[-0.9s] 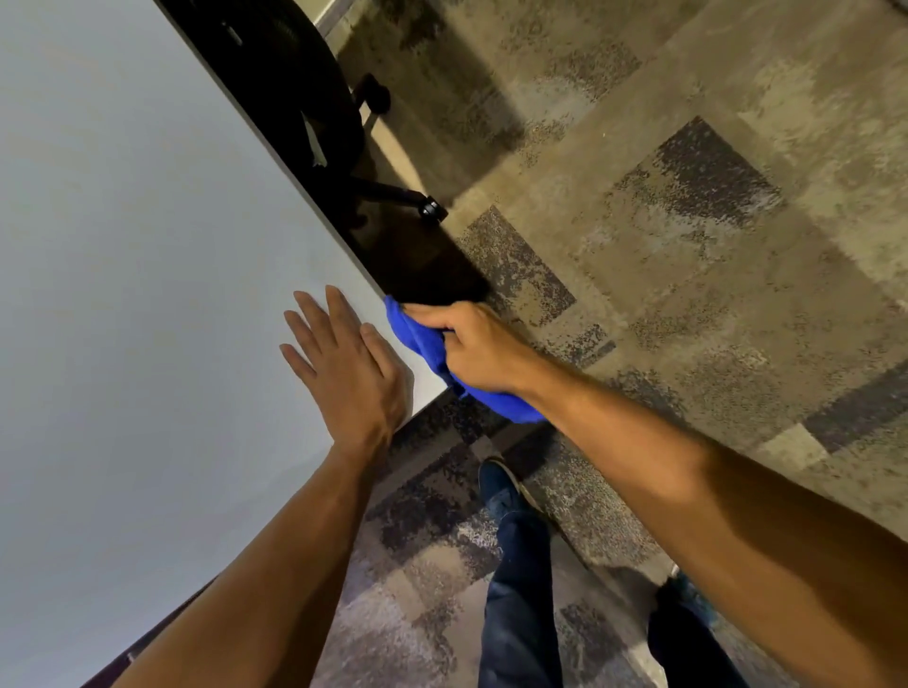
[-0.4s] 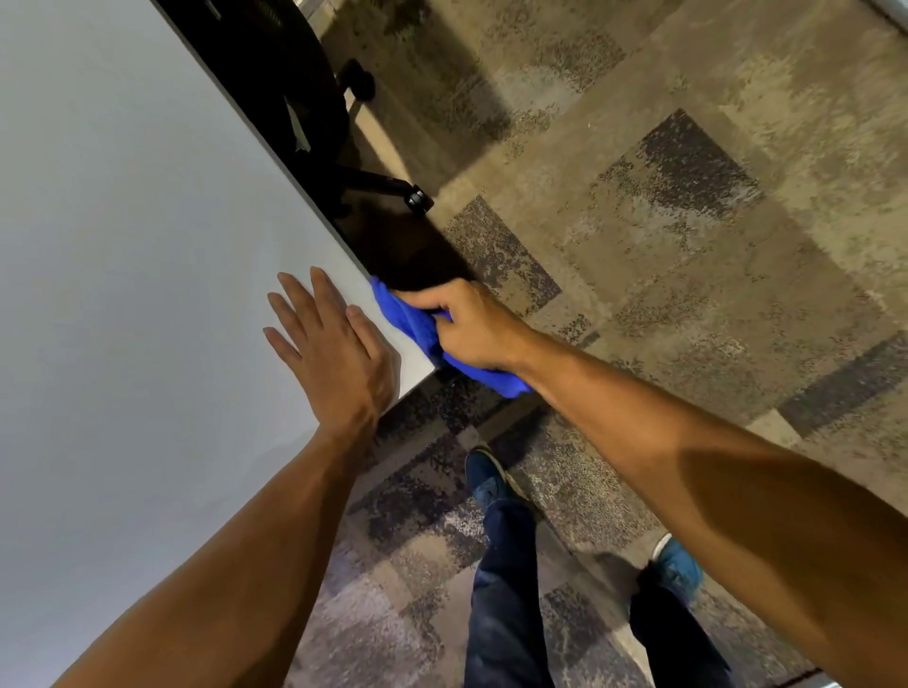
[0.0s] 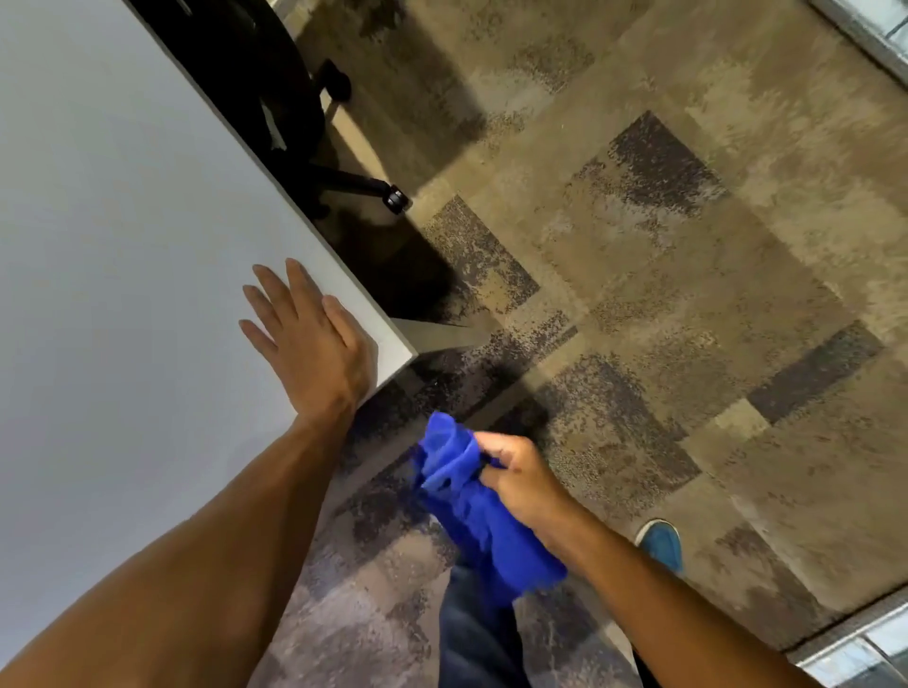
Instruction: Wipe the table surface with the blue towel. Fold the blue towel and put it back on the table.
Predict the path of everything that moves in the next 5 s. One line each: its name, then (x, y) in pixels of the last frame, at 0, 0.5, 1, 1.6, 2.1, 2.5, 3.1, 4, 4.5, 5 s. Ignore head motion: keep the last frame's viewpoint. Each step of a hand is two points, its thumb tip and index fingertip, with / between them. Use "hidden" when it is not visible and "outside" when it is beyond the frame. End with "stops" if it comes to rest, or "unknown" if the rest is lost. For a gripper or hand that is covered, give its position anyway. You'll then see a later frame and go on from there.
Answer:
blue towel: (480, 511) (480, 479) (404, 374) (366, 489) (373, 398) (274, 488) (185, 650) outside outside outside
left hand: (326, 296)/(284, 263) (327, 298)/(285, 263) (324, 299)/(286, 263) (299, 302)/(278, 264) (211, 412)/(164, 381) (210, 412)/(165, 379) (106, 626)/(193, 618) outside outside outside
right hand: (478, 480)/(442, 456) (486, 422)/(462, 417) (410, 381)/(431, 358) (403, 468)/(387, 456) (367, 402)/(393, 368) (271, 488)/(284, 452) (169, 623)/(169, 596) outside outside outside

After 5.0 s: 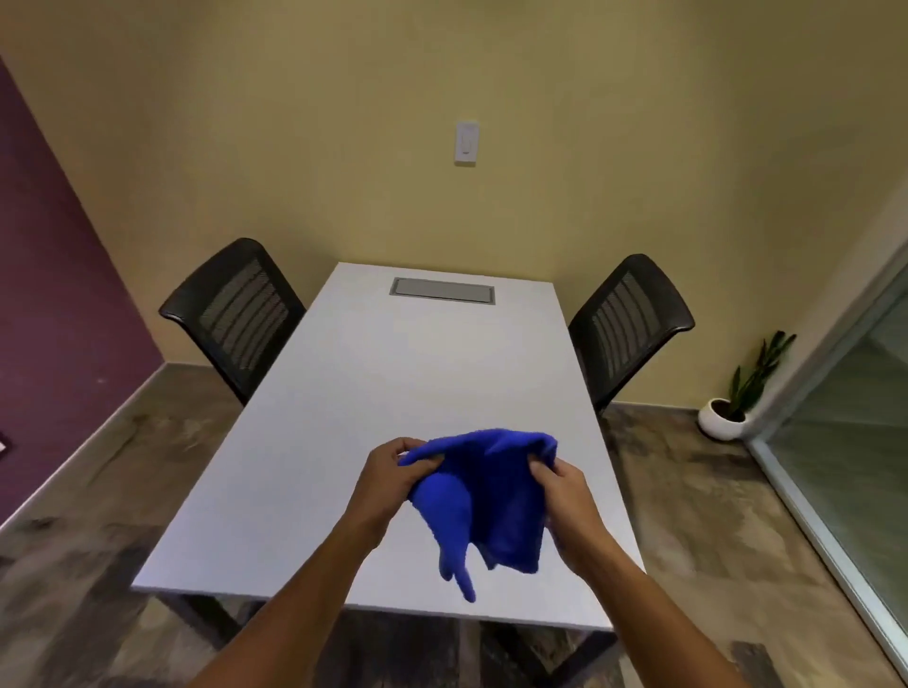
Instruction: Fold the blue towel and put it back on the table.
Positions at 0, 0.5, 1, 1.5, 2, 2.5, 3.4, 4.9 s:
blue towel: (482, 496) (508, 471) (469, 482) (485, 468) (497, 470) (443, 447) (345, 315) (338, 348)
left hand: (440, 450)/(437, 453) (464, 458)/(466, 438) (418, 456)/(408, 446) (459, 475)/(441, 414) (458, 471)/(447, 452) (403, 440)/(396, 431) (309, 311)/(309, 308) (307, 355)/(297, 356)
right hand: (528, 459)/(512, 461) (543, 394)/(520, 419) (531, 482)/(521, 428) (537, 465)/(529, 429) (553, 445)/(545, 445) (478, 445)/(490, 422) (374, 324)/(376, 311) (363, 353)/(386, 352)

